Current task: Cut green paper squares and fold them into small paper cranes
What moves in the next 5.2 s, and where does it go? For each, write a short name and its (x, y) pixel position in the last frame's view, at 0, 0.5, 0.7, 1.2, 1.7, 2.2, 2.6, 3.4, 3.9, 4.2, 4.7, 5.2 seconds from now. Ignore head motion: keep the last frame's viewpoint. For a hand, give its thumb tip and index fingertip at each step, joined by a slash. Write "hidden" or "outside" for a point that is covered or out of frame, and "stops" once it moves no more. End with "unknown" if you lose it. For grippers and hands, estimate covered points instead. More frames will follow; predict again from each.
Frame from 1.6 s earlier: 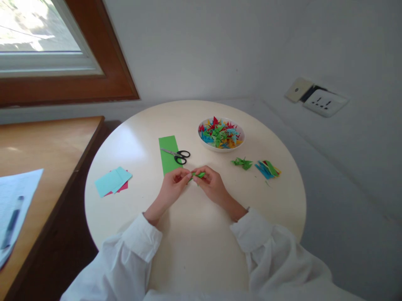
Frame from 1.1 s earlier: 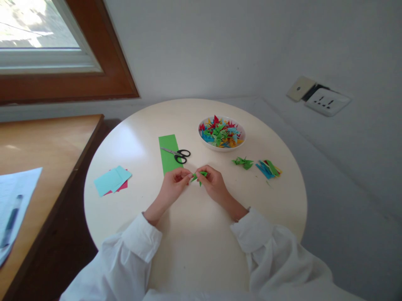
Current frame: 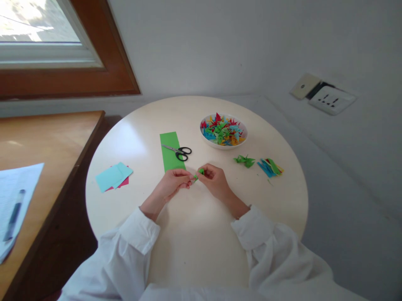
small green origami paper crane: (199, 174) (199, 174) (199, 174) (199, 173) (199, 173) (198, 174) (199, 174) (198, 172) (199, 172) (199, 172) (193, 171) (190, 172)
left hand: (196, 179)/(194, 179) (197, 177)/(192, 176) (197, 176)/(192, 175) (198, 175)/(193, 176) (198, 174)/(193, 174) (197, 174)/(192, 174) (199, 174)/(192, 173) (198, 173)/(190, 172) (198, 175)/(189, 173) (196, 174)/(189, 172) (190, 173)/(187, 172) (195, 173)/(194, 171)
right hand: (196, 174)/(200, 176) (198, 174)/(200, 176) (198, 174)/(201, 176) (198, 173)/(201, 176) (197, 172)/(201, 175) (197, 173)/(199, 175) (196, 172)/(196, 174) (196, 171)/(196, 173) stops

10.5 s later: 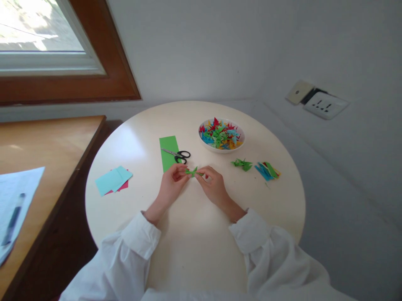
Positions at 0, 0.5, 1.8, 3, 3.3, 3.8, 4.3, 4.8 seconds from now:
small green origami paper crane: (193, 172) (188, 172) (197, 179) stops
left hand: (193, 175)/(187, 168) (188, 172)/(184, 169) (193, 178)/(194, 182) (195, 183)/(190, 181) (195, 179)/(190, 179) (195, 179)/(187, 178) (196, 179)/(190, 179) (195, 176)/(190, 178)

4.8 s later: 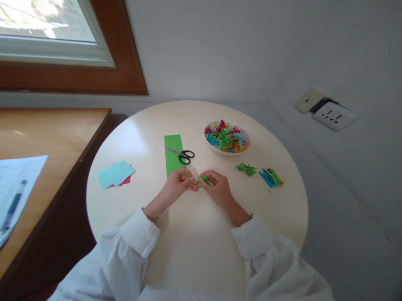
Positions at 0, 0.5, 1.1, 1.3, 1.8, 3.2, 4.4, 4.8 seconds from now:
small green origami paper crane: (203, 179) (204, 179) (199, 177) (198, 176) (199, 176) (193, 177) stops

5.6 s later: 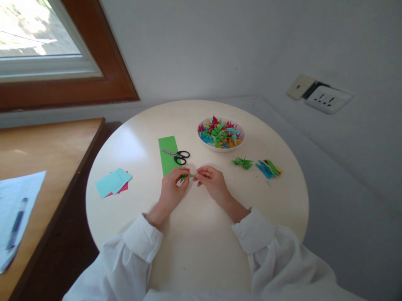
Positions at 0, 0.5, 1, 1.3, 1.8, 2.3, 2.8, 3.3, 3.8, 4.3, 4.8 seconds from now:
right hand: (194, 174)/(197, 173) (194, 175)/(197, 173) (194, 173)/(197, 173) (192, 175)/(197, 173) (195, 175)/(196, 174) (194, 177)/(191, 178) (197, 175)/(195, 180) (197, 175)/(195, 178) (195, 176)/(194, 179) (195, 178)/(194, 181) (194, 177)/(192, 178)

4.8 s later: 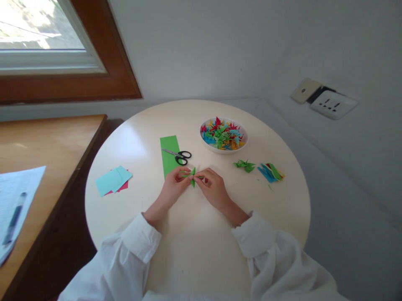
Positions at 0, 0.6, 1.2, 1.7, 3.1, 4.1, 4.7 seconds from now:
right hand: (196, 178)/(193, 179) (195, 177)/(195, 171) (196, 181)/(197, 166) (198, 180)/(198, 165) (198, 175)/(196, 172) (197, 177)/(195, 180) (200, 174)/(200, 177)

